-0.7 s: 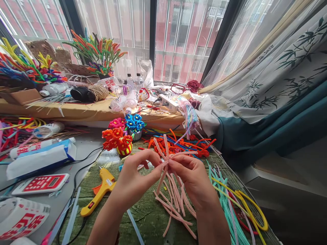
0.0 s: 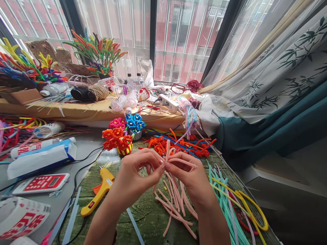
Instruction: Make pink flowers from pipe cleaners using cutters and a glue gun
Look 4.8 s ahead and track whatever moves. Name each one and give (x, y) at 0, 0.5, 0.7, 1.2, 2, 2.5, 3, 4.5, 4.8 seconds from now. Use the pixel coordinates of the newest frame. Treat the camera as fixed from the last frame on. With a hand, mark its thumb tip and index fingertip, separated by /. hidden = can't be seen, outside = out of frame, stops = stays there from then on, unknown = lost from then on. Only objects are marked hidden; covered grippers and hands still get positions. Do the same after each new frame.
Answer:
left hand: (167, 168)/(162, 174) (166, 170)/(165, 175) (166, 170)/(165, 174) (164, 170)/(162, 175) (165, 167)/(161, 171) (165, 168)/(163, 174) (166, 170)/(164, 177) (168, 163)/(168, 165) (166, 164)/(167, 166)

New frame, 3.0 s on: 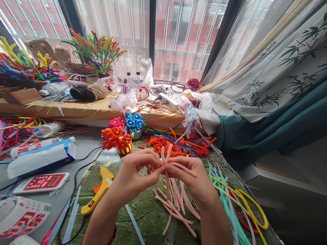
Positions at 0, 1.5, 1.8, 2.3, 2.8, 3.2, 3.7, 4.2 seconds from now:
pink pipe cleaner flower: (165, 165) (167, 160) (166, 162) (168, 167) (171, 191) (172, 218) (164, 215) (160, 217)
left hand: (165, 169)/(163, 176) (168, 162)/(168, 164) (166, 164)/(167, 165) (168, 170)/(170, 173) (178, 217)/(172, 216) outside (164, 229)/(162, 225) (160, 222)/(162, 214)
right hand: (164, 168)/(163, 165) (164, 163)/(166, 161) (163, 162)/(166, 163) (168, 167)/(168, 171) (168, 188)/(171, 192) (157, 183)/(157, 185) (162, 212)/(161, 217) (162, 215)/(156, 219)

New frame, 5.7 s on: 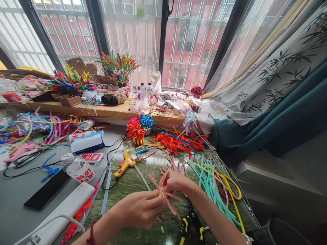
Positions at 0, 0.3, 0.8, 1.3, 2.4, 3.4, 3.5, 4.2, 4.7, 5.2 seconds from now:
pink pipe cleaner flower: (163, 192) (163, 176) (160, 172) (162, 173) (160, 177) (159, 182) (158, 182) (156, 181) stops
left hand: (161, 208)/(166, 205) (154, 172)/(154, 169) (157, 170)/(159, 172) (156, 171)/(161, 172) (159, 180)/(164, 182) (159, 185)/(160, 189) (159, 187)/(160, 191) (155, 182)/(155, 186) (155, 181)/(156, 184) (155, 180)/(157, 184)
right hand: (160, 191)/(162, 193) (161, 175)/(164, 176) (171, 163)/(164, 163) (164, 175)/(165, 171) (161, 180)/(159, 177) (160, 179)/(159, 181) (158, 180)/(158, 182) (157, 178)/(156, 182) (157, 176)/(156, 180) (155, 182)/(158, 179)

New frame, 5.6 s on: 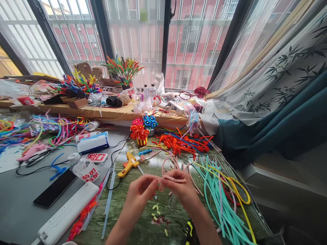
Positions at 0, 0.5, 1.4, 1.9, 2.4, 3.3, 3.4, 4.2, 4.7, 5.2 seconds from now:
pink pipe cleaner flower: (161, 180) (162, 181) (162, 183) (163, 183) (165, 183) (169, 188) (169, 190) (166, 185) (166, 186) (168, 191)
left hand: (159, 181)/(161, 183) (161, 182)/(163, 186) (163, 183)/(162, 190) (164, 183)/(163, 188) (166, 185)/(166, 186) (162, 207)/(173, 198) (162, 207)/(176, 202) (168, 186)/(168, 189) (168, 188)/(168, 192) (159, 204)/(172, 195)
right hand: (162, 181)/(164, 182) (163, 184)/(166, 183) (161, 186)/(164, 184) (160, 188)/(164, 187) (162, 185)/(168, 188) (168, 188)/(172, 188) (168, 190)/(173, 190) (167, 190)/(170, 190) (166, 192)/(171, 191) (167, 192)/(172, 192)

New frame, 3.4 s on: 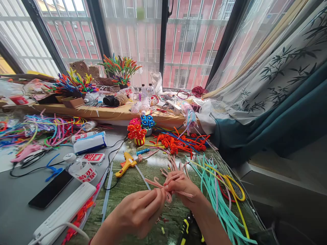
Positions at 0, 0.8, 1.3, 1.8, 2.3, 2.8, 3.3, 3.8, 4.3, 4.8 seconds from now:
pink pipe cleaner flower: (165, 189) (162, 184) (162, 185) (164, 190) (165, 202) (167, 179) (167, 182) (170, 189) (168, 190) (165, 182)
left hand: (158, 206)/(171, 200) (164, 185)/(164, 188) (164, 187)/(164, 191) (155, 203)/(167, 194) (160, 211)/(165, 213) (166, 184)/(168, 185) (168, 183)/(169, 186) (167, 193)/(170, 193) (164, 191)/(163, 185) (159, 192)/(159, 188)
right hand: (164, 189)/(169, 189) (163, 189)/(166, 189) (162, 191)/(167, 190) (163, 191)/(167, 191) (164, 203)/(171, 202) (169, 183)/(171, 182) (168, 189)/(172, 187) (170, 188)/(174, 189) (167, 196)/(170, 192) (175, 196)/(164, 183)

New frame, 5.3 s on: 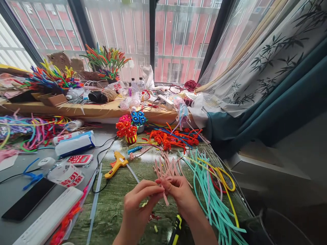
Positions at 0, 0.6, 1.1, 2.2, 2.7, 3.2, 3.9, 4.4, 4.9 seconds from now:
pink pipe cleaner flower: (162, 186) (164, 182) (162, 192) (149, 190) (151, 190) (154, 188) (163, 191) (168, 186) (167, 185)
left hand: (161, 193)/(165, 194) (163, 191)/(168, 191) (170, 208)/(170, 209) (152, 195)/(153, 199) (155, 194)/(155, 200) (156, 190)/(155, 197) (157, 188)/(156, 190) (167, 191)/(165, 192) (166, 187)/(163, 187)
right hand: (161, 180)/(161, 193) (164, 175)/(162, 190) (160, 186)/(162, 198) (147, 184)/(148, 192) (148, 186)/(149, 192) (152, 189)/(152, 191) (164, 189)/(164, 189) (168, 189)/(169, 188) (167, 192)/(165, 188)

